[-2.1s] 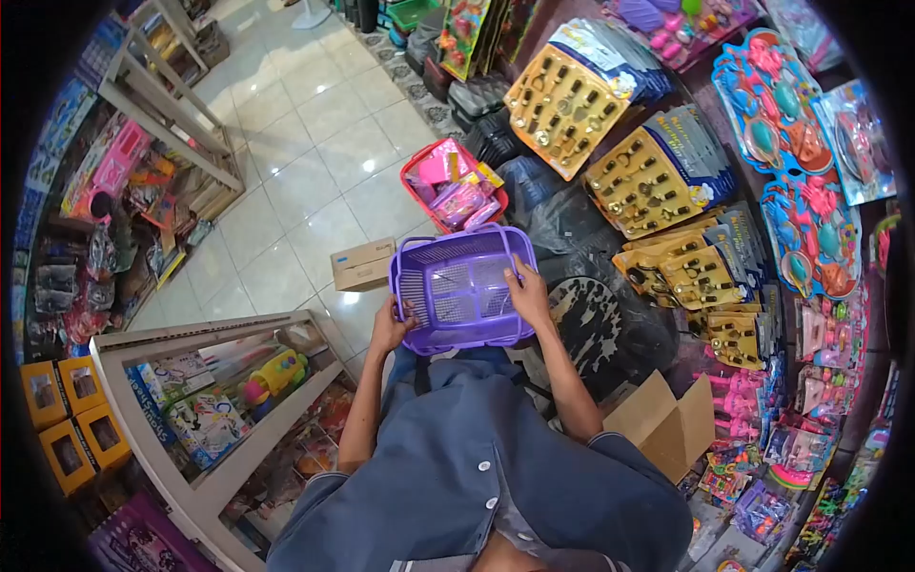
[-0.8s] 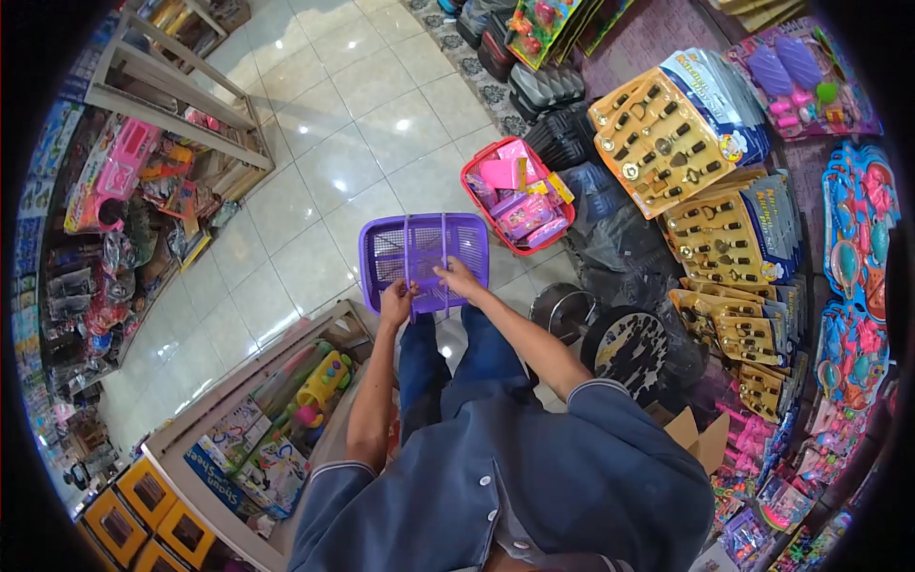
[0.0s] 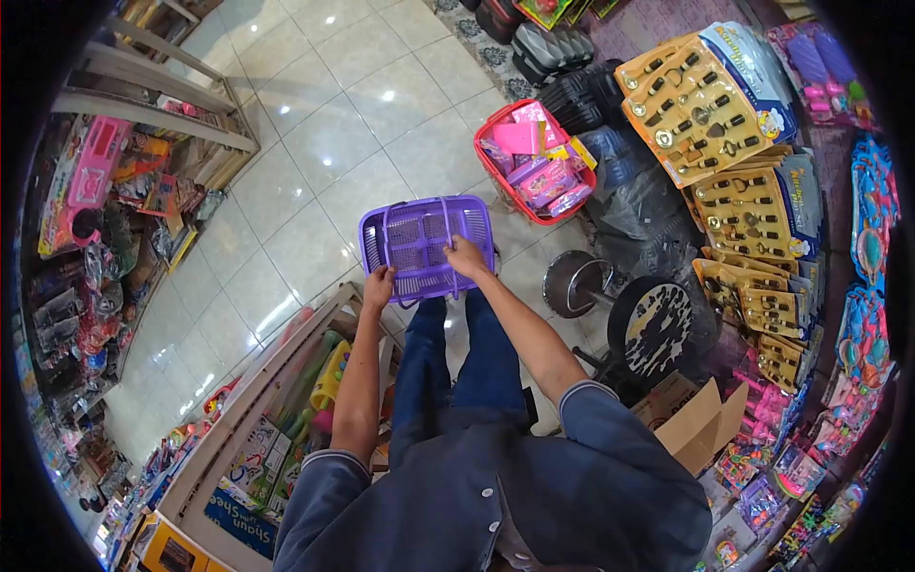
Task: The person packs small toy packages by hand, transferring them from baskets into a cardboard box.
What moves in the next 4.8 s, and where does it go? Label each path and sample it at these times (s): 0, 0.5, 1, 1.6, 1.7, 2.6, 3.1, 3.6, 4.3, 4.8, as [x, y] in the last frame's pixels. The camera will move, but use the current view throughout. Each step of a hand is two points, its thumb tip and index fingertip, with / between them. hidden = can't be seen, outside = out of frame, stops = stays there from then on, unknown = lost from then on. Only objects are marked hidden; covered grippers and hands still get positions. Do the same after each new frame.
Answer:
red plastic basket: [535, 162] [535, 162] [535, 162] [535, 162] [535, 162] [535, 162] [548, 158] [565, 156] [626, 289] [641, 373]
left hand: [392, 267]/[393, 269] [385, 274]/[385, 274] [393, 293]/[372, 282] [435, 278]/[427, 277] [446, 255]/[440, 257] [505, 130]/[493, 106] [518, 119]/[508, 114] [566, 147]/[555, 155] [634, 304]/[621, 318] [645, 392]/[636, 401]
right hand: [444, 248]/[450, 245] [442, 251]/[449, 244] [459, 284]/[475, 254] [503, 273]/[514, 262] [510, 263]/[519, 254] [569, 199]/[577, 207] [582, 196]/[576, 202] [596, 173]/[590, 177] [656, 329]/[641, 343] [664, 424]/[651, 421]

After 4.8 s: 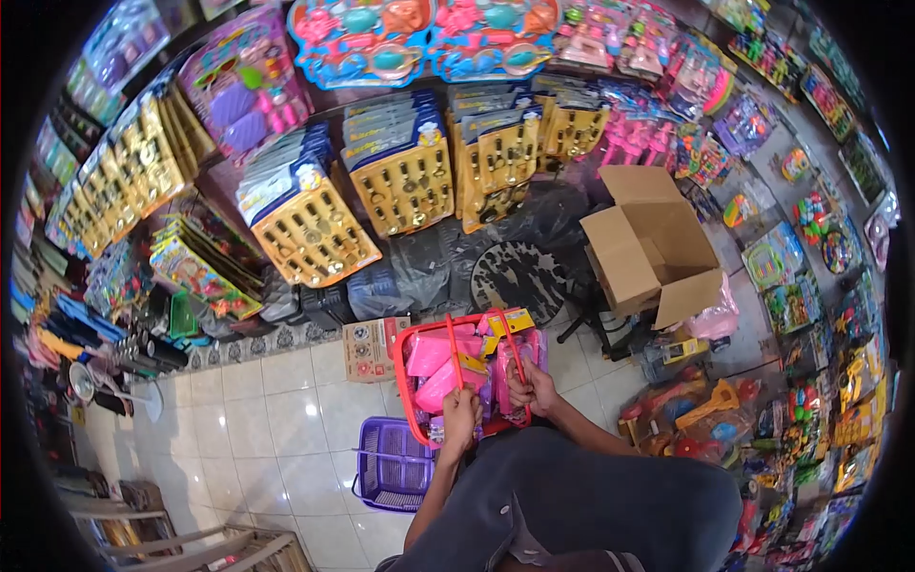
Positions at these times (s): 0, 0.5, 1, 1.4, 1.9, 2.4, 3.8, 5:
red plastic basket: [469, 375] [519, 310] [552, 244] [537, 241] [523, 245] [514, 259] [526, 253] [526, 254]
pink toy package with yellow header: [442, 383] [442, 383] [442, 383] [442, 383] [442, 383] [442, 383] [442, 383] [510, 226]
packaged pink and purple toy phone: [558, 244] [558, 244] [558, 244] [558, 244] [558, 244] [558, 244] [558, 244] [587, 212]
left hand: [470, 385]/[470, 399] [521, 307]/[522, 321] [530, 229]/[536, 252] [509, 226]/[515, 247] [474, 231]/[477, 244] [453, 249]/[450, 259] [490, 239]/[479, 228] [505, 224]/[497, 223]
right hand: [528, 356]/[512, 375] [577, 291]/[562, 303] [588, 230]/[585, 235] [572, 222]/[571, 227] [577, 218]/[584, 215] [582, 225]/[581, 226] [577, 224]/[588, 212] [604, 205]/[606, 198]

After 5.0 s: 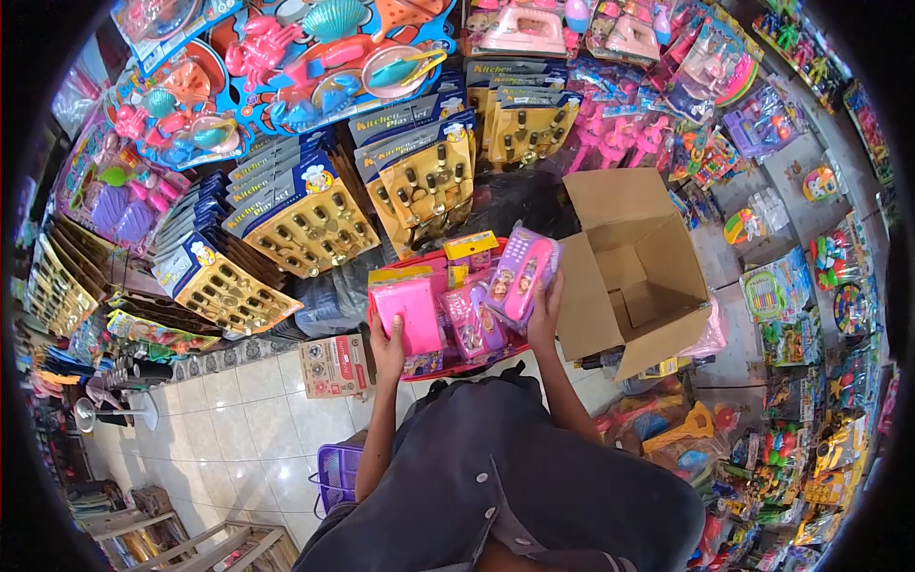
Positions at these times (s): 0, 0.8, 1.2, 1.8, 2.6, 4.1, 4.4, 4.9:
pink toy package with yellow header: [407, 313] [409, 340] [421, 350] [484, 355] [645, 374] [620, 291] [586, 297] [566, 288]
purple toy package with yellow header: hidden hidden [486, 349] [538, 362] [671, 391] [652, 283] [629, 285] [611, 277]
packaged pink and purple toy phone: [520, 277] [469, 331] [477, 307] stops
left hand: [397, 315]/[393, 307] [399, 343]/[397, 328] [409, 351]/[409, 335] [470, 354]/[470, 344] [640, 368]/[637, 361] [617, 277]/[618, 285] [583, 284]/[570, 289] [559, 280]/[550, 284]
right hand: [539, 282]/[548, 261] [491, 375]/[494, 304] [490, 369]/[494, 354] [558, 366]/[549, 365] [684, 402]/[674, 398] [664, 277]/[660, 278] [638, 277]/[635, 275] [622, 276]/[619, 267]

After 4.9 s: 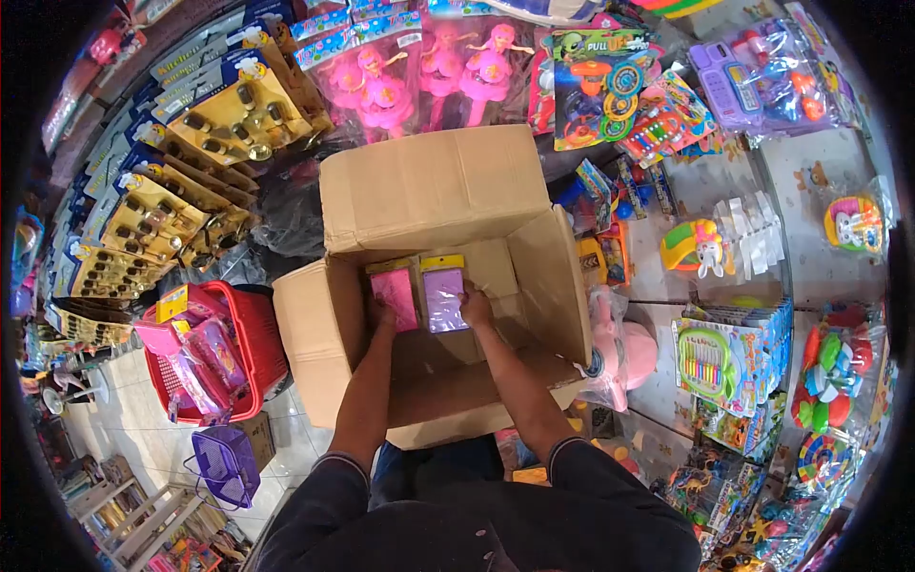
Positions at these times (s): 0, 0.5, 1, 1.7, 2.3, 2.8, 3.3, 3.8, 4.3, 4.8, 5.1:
packaged pink and purple toy phone: [219, 357] [219, 357] [219, 357] [219, 357] [219, 357] [219, 357] [219, 357] [219, 357] [219, 357] [219, 357] [206, 374]
left hand: [378, 289]/[372, 290] [407, 291]/[382, 276] [394, 292]/[370, 273] [433, 342]/[433, 334] [430, 435]/[443, 419] [455, 492]/[454, 469] [389, 500]/[379, 477] [272, 493]/[270, 475] [230, 477]/[234, 462] [180, 421]/[186, 414] [171, 403]/[168, 392]
right hand: [459, 296]/[460, 280] [456, 299]/[458, 276] [440, 301]/[442, 279] [457, 352]/[461, 331] [470, 425]/[462, 411] [460, 484]/[461, 465] [419, 511]/[412, 493] [295, 507]/[287, 492] [253, 484]/[243, 471] [198, 414]/[192, 402] [204, 389]/[186, 378]

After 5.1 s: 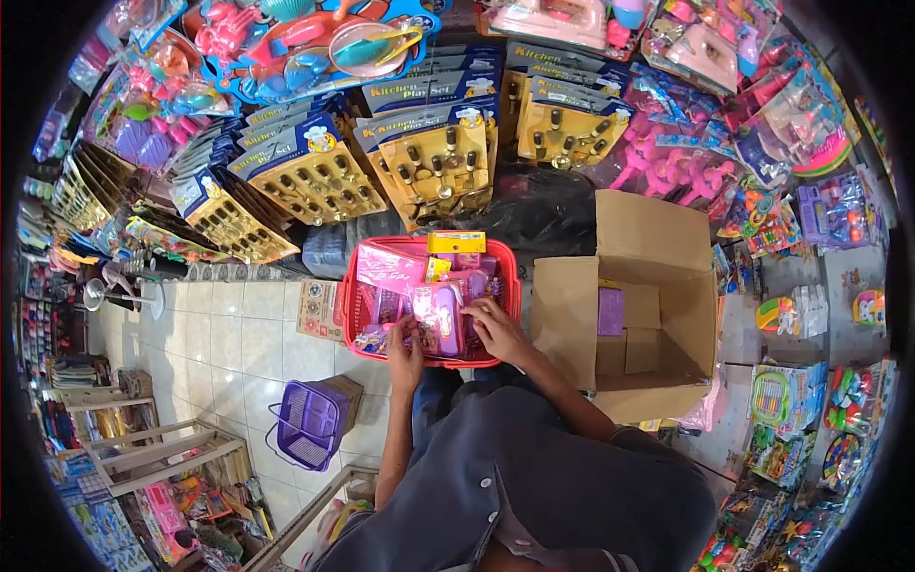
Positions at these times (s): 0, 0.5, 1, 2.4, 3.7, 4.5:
pink toy package with yellow header: hidden hidden hidden [514, 300] [471, 326] [576, 401]
pink toy package with yellow header: hidden hidden hidden [446, 297] [428, 311] [528, 372]
left hand: [416, 332]/[412, 321] [414, 321]/[414, 307] [423, 299]/[427, 294] [408, 288]/[424, 293] [411, 331]/[411, 308] [502, 379]/[511, 359]
right hand: [479, 326]/[466, 311] [471, 325]/[445, 300] [472, 328]/[479, 292] [534, 312]/[522, 291] [491, 326]/[487, 319] [593, 410]/[610, 397]

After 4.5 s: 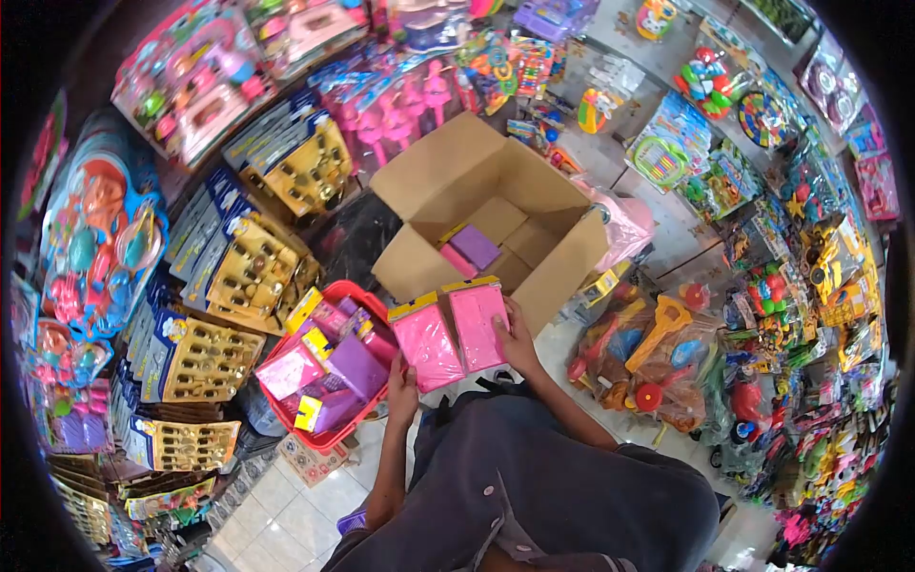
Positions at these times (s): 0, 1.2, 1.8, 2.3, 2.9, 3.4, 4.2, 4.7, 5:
pink toy package with yellow header: [479, 323] [561, 258] [525, 209] [510, 207] stops
pink toy package with yellow header: [426, 342] [524, 263] [495, 222] [490, 228] stops
left hand: [413, 365]/[406, 346] [519, 266]/[514, 261] [488, 220]/[482, 223] [485, 227]/[478, 228] [494, 231]/[483, 214] [495, 235]/[474, 221] [494, 243]/[476, 227] [504, 223]/[500, 227] [528, 227]/[526, 226]
right hand: [496, 315]/[502, 294] [576, 254]/[574, 240] [530, 199]/[531, 187] [520, 203]/[518, 186] [517, 223]/[508, 206] [511, 227]/[503, 209] [517, 232]/[498, 214] [511, 214]/[511, 215] [546, 220]/[542, 217]

